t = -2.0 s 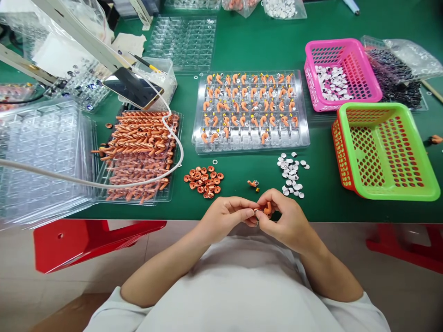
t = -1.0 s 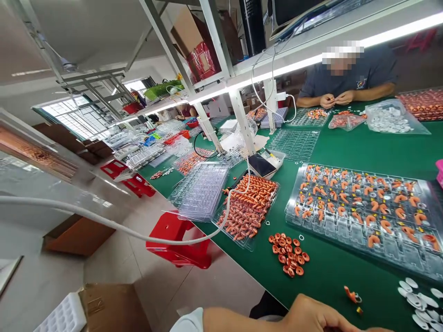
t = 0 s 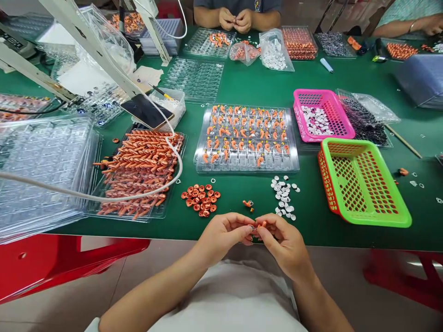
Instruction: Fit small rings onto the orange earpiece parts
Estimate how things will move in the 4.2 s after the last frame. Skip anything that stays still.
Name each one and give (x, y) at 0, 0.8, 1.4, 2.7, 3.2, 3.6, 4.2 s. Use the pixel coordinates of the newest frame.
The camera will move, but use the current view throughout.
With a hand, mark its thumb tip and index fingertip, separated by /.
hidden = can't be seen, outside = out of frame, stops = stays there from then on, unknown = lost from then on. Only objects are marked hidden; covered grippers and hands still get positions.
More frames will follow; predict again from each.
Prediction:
left hand: (259, 228)/(257, 226) (254, 226)/(254, 227) (255, 237)/(261, 232) (251, 229)/(255, 226) (252, 229)/(260, 225) (252, 231)/(259, 229) (251, 222)/(252, 222)
right hand: (261, 228)/(256, 224) (259, 230)/(254, 228) (261, 232)/(260, 235) (258, 229)/(256, 228) (257, 229)/(260, 231) (253, 233)/(260, 233) (260, 229)/(255, 220)

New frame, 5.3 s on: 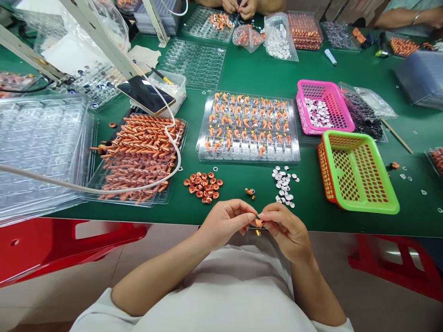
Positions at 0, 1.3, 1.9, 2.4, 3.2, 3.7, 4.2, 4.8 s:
orange earpiece part: (258, 222) (255, 222) (257, 241) (261, 212) (260, 204) (258, 206) (256, 207) (259, 205)
left hand: (259, 216)/(257, 218) (261, 230)/(262, 231) (261, 247)/(264, 247) (263, 216)/(262, 211) (262, 209)/(261, 202) stops
right hand: (267, 223)/(260, 218) (261, 221)/(248, 212) (262, 238)/(249, 241) (268, 216)/(265, 213) (266, 217)/(262, 211) (265, 216)/(264, 211) (262, 221)/(257, 217) (266, 216)/(260, 210)

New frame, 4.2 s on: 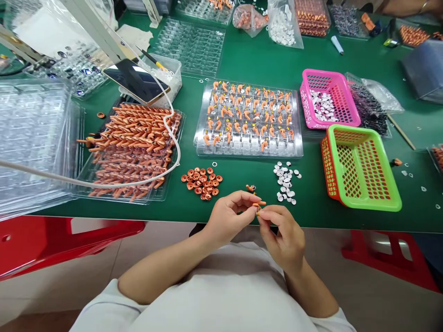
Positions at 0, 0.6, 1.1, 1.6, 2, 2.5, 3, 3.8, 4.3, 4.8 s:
right hand: (264, 220)/(260, 216) (268, 214)/(262, 208) (268, 216)/(266, 212) (264, 216)/(262, 212) (265, 213)/(262, 210) (261, 215)/(258, 211) (264, 210)/(260, 208) (259, 210)/(257, 213) (259, 207)/(257, 210) (257, 206)/(253, 206)

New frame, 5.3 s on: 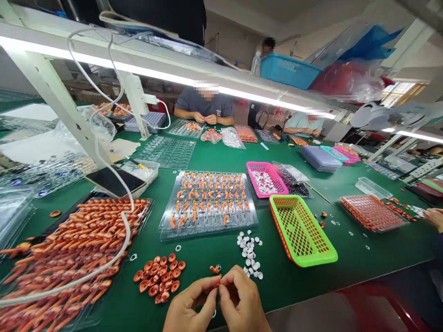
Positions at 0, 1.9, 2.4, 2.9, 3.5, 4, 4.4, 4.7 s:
orange earpiece part: (218, 286) (229, 285) (222, 279) (215, 273) (230, 270) (232, 278) (229, 277) (230, 275)
left hand: (220, 286)/(224, 279) (223, 296)/(231, 282) (225, 294)/(229, 281) (217, 275)/(218, 272) (228, 271)/(229, 267) (230, 279)/(232, 274) (227, 281)/(231, 273) (225, 283)/(232, 270)
right hand: (225, 286)/(221, 291) (225, 294)/(229, 299) unknown

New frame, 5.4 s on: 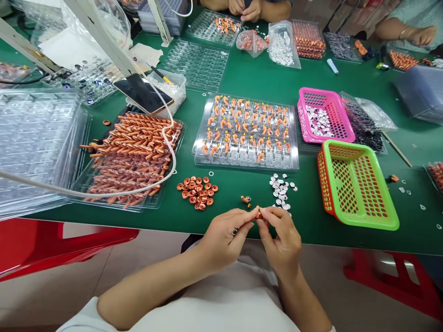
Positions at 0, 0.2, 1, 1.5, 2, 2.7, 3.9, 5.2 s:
orange earpiece part: (259, 214) (256, 217) (259, 227) (259, 231) (258, 229) (257, 227) (259, 221) (254, 211)
left hand: (251, 225)/(265, 212) (254, 223)/(263, 216) (253, 233)/(264, 233) (252, 235)/(264, 237) (250, 236)/(261, 232) (248, 234)/(260, 229) (251, 226)/(261, 221) (256, 215)/(254, 212)
right hand: (262, 222)/(261, 212) (261, 224)/(257, 214) (262, 232)/(257, 225) (262, 235)/(259, 227) (261, 235)/(259, 225) (259, 235)/(256, 224) (261, 228)/(259, 220) (258, 225)/(253, 213)

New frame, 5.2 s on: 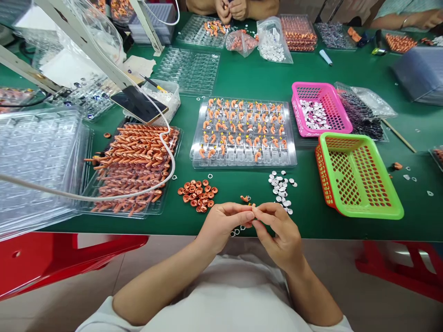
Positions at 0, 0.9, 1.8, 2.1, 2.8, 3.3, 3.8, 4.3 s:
orange earpiece part: (253, 209) (255, 219) (254, 213) (253, 210) (252, 210) (254, 208) (254, 204) (251, 205)
left hand: (255, 214)/(254, 211) (254, 228)/(250, 221) (254, 220)/(252, 216) (253, 217)/(249, 214) (253, 217)/(251, 217) (256, 218)/(253, 215) (254, 215)/(252, 209) (253, 211)/(249, 208)
right hand: (259, 223)/(251, 212) (260, 227)/(259, 216) (262, 222)/(256, 214) (260, 223)/(256, 215) (260, 223)/(254, 215) (263, 221)/(256, 214) (265, 218)/(257, 210) (256, 215)/(254, 207)

